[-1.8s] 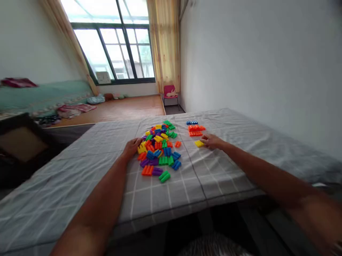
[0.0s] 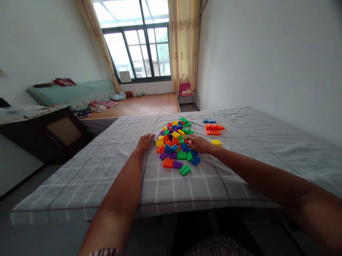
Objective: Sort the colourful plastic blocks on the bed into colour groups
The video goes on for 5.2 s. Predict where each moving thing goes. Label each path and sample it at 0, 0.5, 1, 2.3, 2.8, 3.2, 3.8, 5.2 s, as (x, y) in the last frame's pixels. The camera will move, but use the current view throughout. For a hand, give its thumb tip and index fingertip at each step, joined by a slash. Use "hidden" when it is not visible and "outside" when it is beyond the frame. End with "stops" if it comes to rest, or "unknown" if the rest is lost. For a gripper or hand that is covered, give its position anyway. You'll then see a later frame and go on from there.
right hand: (188, 145)/(184, 141) (182, 139)/(181, 139) (175, 133)/(175, 133) (235, 129)/(237, 126) (235, 128)/(236, 126) (234, 129)/(237, 125) (236, 128)/(237, 126) (237, 125)/(239, 122)

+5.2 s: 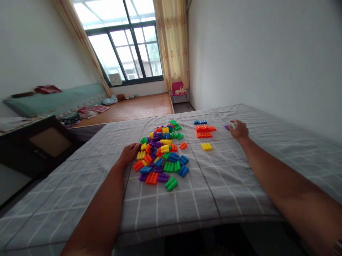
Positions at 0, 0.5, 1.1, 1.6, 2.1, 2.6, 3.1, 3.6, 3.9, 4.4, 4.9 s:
purple plastic block: hidden hidden (151, 145) (161, 132) (238, 123) (235, 126) (233, 126) stops
right hand: (228, 125)/(230, 121) (165, 142)/(163, 139) (157, 150)/(151, 145) (166, 135)/(164, 130) (240, 125)/(237, 124) (237, 126)/(237, 125) (231, 125)/(234, 125) (225, 127)/(229, 124) (229, 125)/(232, 122) (242, 123)/(241, 125) unknown

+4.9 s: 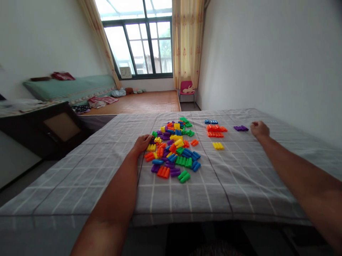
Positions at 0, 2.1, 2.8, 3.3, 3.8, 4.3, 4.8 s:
blue plastic block: hidden (253, 129) (210, 119) (207, 121) stops
blue plastic block: hidden (182, 124) (182, 124) (182, 124) (182, 124) (181, 125) (192, 126)

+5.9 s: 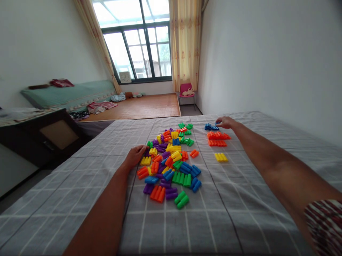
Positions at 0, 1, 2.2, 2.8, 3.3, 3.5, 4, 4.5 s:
blue plastic block: (218, 123) (214, 119) (209, 124) stops
blue plastic block: (176, 142) (176, 142) (176, 142) (176, 141) (190, 137) (192, 140) stops
right hand: (217, 126)/(216, 124) (213, 122)/(212, 120) (212, 128)/(206, 124) (178, 144)/(175, 140) (189, 139)/(187, 137) (199, 123)/(198, 123) (214, 132)/(212, 128) (207, 122)/(208, 121)

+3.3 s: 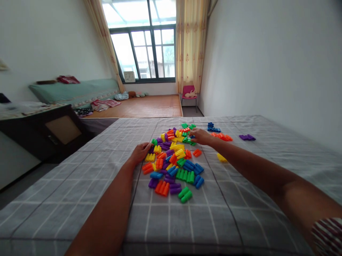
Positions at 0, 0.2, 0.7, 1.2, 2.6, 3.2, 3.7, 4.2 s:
right hand: (192, 139)/(190, 137) (202, 124)/(201, 123) (216, 134)/(214, 130) (209, 123)/(210, 122) (222, 132)/(221, 129) (217, 131)/(215, 128) (212, 129)/(211, 125) (208, 126)/(211, 124)

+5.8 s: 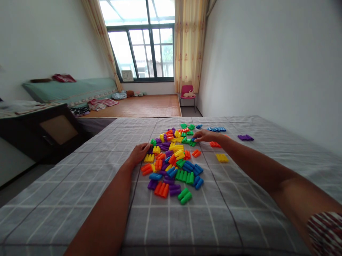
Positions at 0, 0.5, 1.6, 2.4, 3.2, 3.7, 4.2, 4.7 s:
blue plastic block: (199, 127) (199, 127) (199, 127) (199, 132) (209, 129) stops
blue plastic block: (193, 139) (217, 123) hidden hidden hidden hidden (218, 130) (218, 130)
blue plastic block: (189, 166) (189, 166) (189, 166) (189, 166) (189, 166) (189, 166) (192, 160) (196, 153)
right hand: (194, 143)/(193, 141) (215, 121)/(216, 124) (203, 124)/(204, 122) (202, 136)/(197, 132) (211, 132)/(209, 128) unknown

